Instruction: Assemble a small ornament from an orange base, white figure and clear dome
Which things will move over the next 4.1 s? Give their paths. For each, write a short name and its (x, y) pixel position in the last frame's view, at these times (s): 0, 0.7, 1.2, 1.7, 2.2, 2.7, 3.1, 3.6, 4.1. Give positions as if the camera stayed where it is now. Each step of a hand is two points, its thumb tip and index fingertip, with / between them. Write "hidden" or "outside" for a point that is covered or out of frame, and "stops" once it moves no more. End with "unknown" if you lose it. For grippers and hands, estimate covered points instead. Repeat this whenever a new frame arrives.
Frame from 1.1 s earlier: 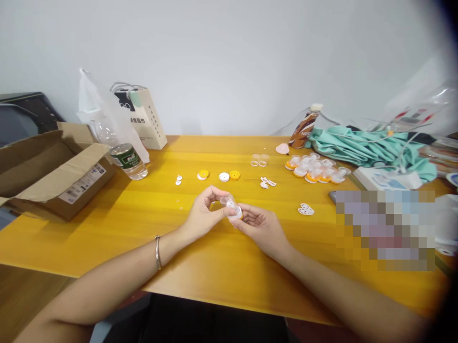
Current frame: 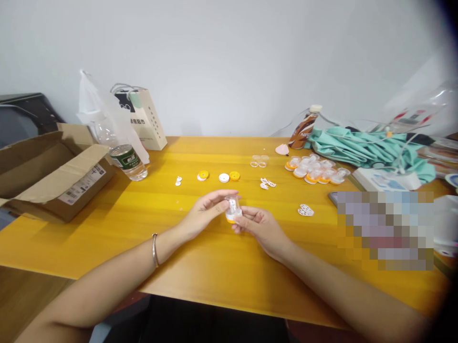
small clear-domed ornament with orange base and white figure: (233, 211) (233, 212) (231, 210) (234, 213) (233, 213) (231, 211) (232, 203) stops
left hand: (231, 204)/(237, 193) (229, 205)/(235, 191) (233, 211)/(232, 194) (229, 207)/(235, 195) (230, 207)/(236, 197) (233, 210)/(241, 207) (233, 212)/(241, 202) stops
right hand: (233, 218)/(229, 216) (231, 221)/(227, 215) (232, 220)/(230, 215) (234, 220)/(229, 215) (233, 220)/(229, 217) (231, 222)/(230, 222) (240, 211)/(228, 208) (239, 209)/(232, 198) (239, 212)/(232, 206)

